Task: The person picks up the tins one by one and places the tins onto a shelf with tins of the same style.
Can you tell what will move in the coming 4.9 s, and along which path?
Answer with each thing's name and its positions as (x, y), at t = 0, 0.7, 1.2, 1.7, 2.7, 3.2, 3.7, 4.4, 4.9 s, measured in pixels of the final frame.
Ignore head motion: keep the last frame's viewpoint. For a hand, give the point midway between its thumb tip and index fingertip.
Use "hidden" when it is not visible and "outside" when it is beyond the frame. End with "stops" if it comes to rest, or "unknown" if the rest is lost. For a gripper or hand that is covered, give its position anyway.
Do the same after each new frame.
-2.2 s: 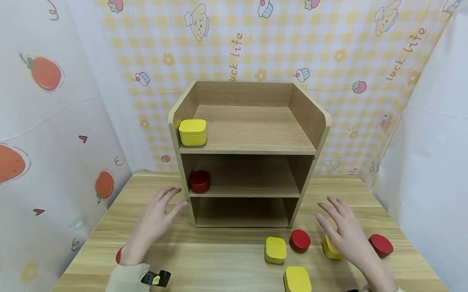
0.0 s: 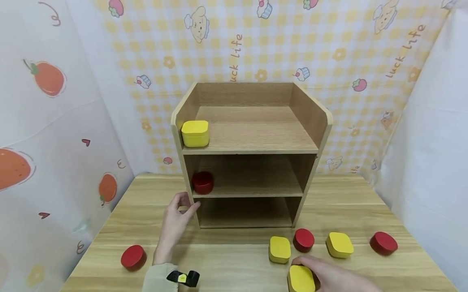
yellow square tin: (301, 280) (291, 276) (278, 266) (264, 218) (239, 142) (233, 130) stops
right hand: (296, 285) (287, 279) (273, 268) (260, 223) (234, 142) (228, 128) (227, 129) (228, 129) (225, 122)

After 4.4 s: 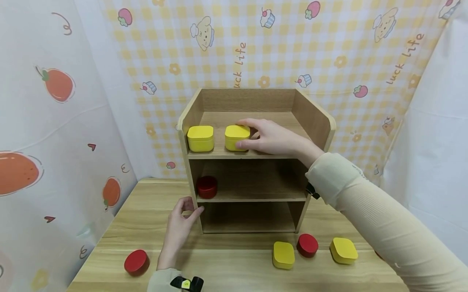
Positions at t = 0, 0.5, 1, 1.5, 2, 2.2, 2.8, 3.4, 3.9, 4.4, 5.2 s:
yellow square tin: (284, 255) (284, 255) (284, 255) (284, 255) (284, 255) (284, 255) (284, 255) (284, 255) (284, 252) (282, 253) (276, 247)
right hand: (233, 134) (231, 127) (232, 122) (254, 149) (273, 189) (273, 203) (281, 226) (280, 244) (277, 254) (276, 256) (271, 249)

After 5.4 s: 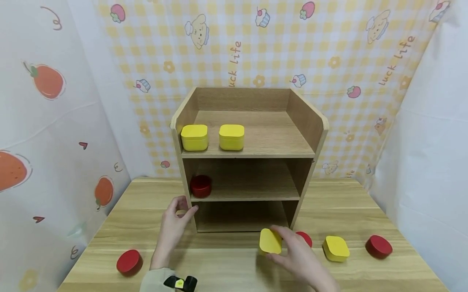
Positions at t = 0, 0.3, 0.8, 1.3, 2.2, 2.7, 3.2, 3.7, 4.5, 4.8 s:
yellow square tin: (271, 242) (275, 229) (278, 200) (270, 171) (266, 141) stops
right hand: (266, 245) (270, 232) (274, 203) (267, 171) (261, 138) (262, 135) (262, 134) (266, 125) (294, 145) (309, 169)

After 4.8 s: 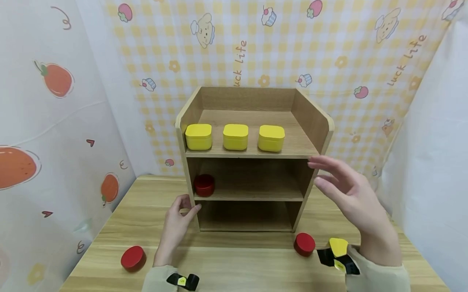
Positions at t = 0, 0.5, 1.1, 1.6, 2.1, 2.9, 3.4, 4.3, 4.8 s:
yellow square tin: (339, 250) (339, 250) (339, 250) (339, 250) (338, 249) (337, 248) (336, 240) (323, 199) (312, 170)
right hand: (314, 171) (324, 207) (332, 229) (335, 235) (333, 246) (335, 249) (333, 241) (319, 200) (308, 171)

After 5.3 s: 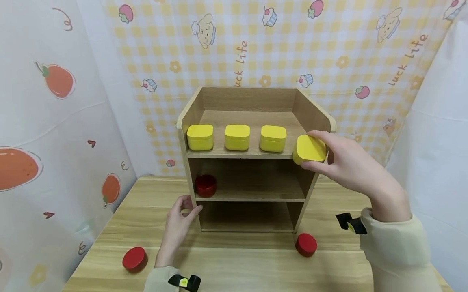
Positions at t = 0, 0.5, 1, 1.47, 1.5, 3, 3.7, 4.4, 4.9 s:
yellow square tin: (309, 151) (307, 144) (307, 140) stops
right hand: (302, 151) (300, 143) (301, 139) (305, 137) (305, 137) (321, 190) (308, 230) (305, 244) (303, 248)

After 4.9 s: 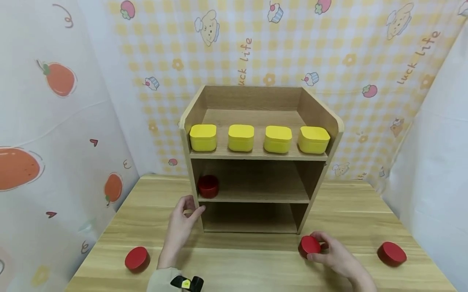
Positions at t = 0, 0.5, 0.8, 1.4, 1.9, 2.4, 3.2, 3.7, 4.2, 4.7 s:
red round tin: (309, 247) (305, 250) (298, 248) (279, 245) (263, 231) (250, 209) (239, 188) (237, 187) stops
right hand: (307, 250) (301, 253) (294, 250) (275, 246) (258, 233) (245, 210) (236, 184) (233, 183) stops

